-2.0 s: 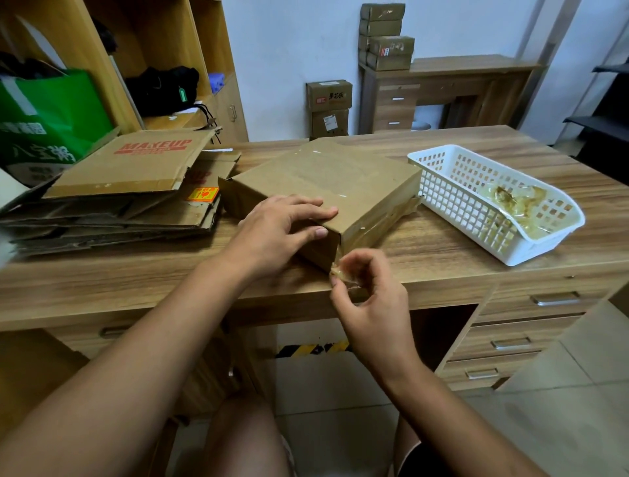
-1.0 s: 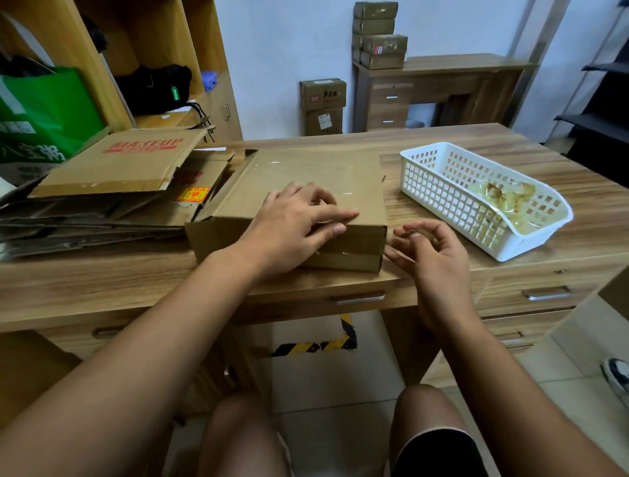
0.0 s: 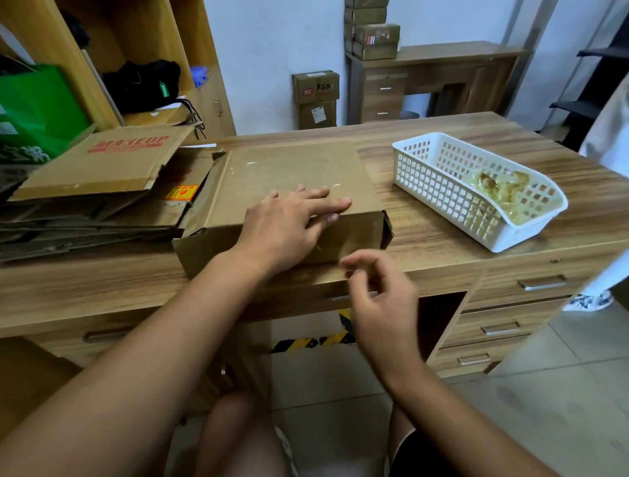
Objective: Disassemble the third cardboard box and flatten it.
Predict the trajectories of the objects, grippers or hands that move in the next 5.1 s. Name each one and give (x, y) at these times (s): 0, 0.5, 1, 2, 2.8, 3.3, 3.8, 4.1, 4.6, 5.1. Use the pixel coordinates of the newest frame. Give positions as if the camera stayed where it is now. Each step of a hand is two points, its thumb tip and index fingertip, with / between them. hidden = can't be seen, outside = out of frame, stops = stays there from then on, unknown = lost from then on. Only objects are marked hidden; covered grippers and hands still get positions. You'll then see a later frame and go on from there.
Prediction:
crumpled strip of yellowish packing tape: (354, 269) (392, 244) (391, 240) (349, 240) (349, 242) (261, 284) (388, 228) (504, 134) (497, 188) (496, 180)
left hand: (337, 211)/(350, 193) (321, 207)/(323, 195) (322, 207)/(326, 193) (321, 212)/(326, 200) (322, 210)/(326, 201) (321, 211)/(326, 201) (325, 216)/(326, 206) (330, 235)/(329, 206) (325, 235)/(327, 206) (320, 242)/(332, 210)
right hand: (358, 269)/(344, 258) (358, 253)/(394, 209) (373, 244)/(380, 212) (359, 243)/(354, 234) (350, 246)/(346, 232) (266, 291)/(263, 282) (374, 235)/(381, 217) (498, 138)/(490, 119) (490, 180)/(489, 179) (523, 164)/(512, 144)

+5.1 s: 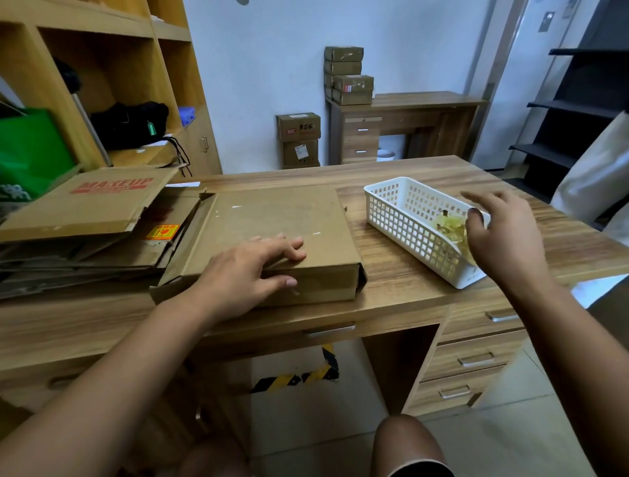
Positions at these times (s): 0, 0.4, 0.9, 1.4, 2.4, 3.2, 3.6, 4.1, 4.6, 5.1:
plain brown cardboard box: (270, 239) (276, 248) (312, 248) (308, 239) (312, 240) (310, 240) (310, 240) (318, 243) (311, 249) (301, 262)
left hand: (294, 281)/(305, 251) (265, 292)/(289, 264) (237, 272)/(260, 244) (251, 262)/(274, 229) (279, 283)/(282, 250) (267, 243)/(269, 246) (267, 245)/(272, 245) (290, 269)/(297, 259) (288, 286)/(297, 271) (282, 291)/(295, 279)
right hand: (473, 210)/(463, 192) (347, 281)/(338, 237) (324, 307)/(317, 269) (342, 286)/(321, 265) (351, 325)/(342, 306) (294, 306)/(298, 269) (275, 312)/(269, 280) (279, 321)/(263, 305) (413, 275)/(399, 272) (348, 269)/(352, 246)

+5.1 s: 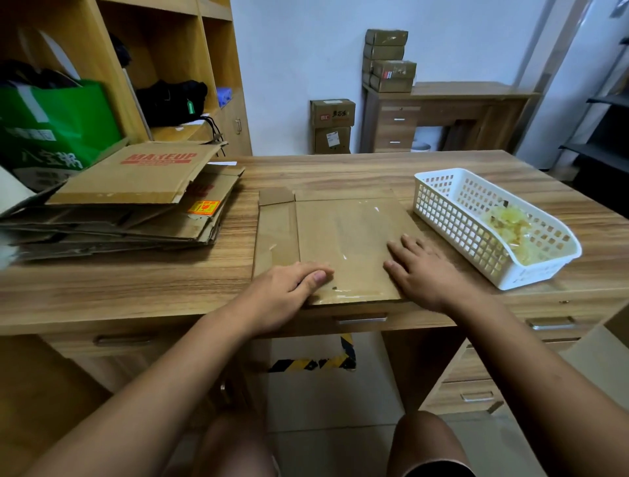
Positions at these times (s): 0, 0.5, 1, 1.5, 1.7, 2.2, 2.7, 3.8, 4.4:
plain brown cardboard box: (339, 248) (341, 248) (342, 243) (332, 242) (320, 228) (192, 124) (109, 105) (143, 189) (141, 188)
left hand: (321, 274)/(333, 264) (293, 260)/(254, 242) (294, 263)/(265, 229) (285, 272)/(260, 230) (263, 262)/(238, 215) (99, 163)/(77, 123) (16, 125)/(2, 103) (93, 202)/(103, 187) (100, 203)/(108, 189)
right hand: (387, 259)/(390, 237) (384, 259)/(396, 237) (387, 263)/(401, 242) (384, 283)/(401, 253) (366, 283)/(378, 250) (287, 191)/(283, 157) (184, 142)/(178, 123) (171, 196)/(175, 181) (172, 196)/(180, 188)

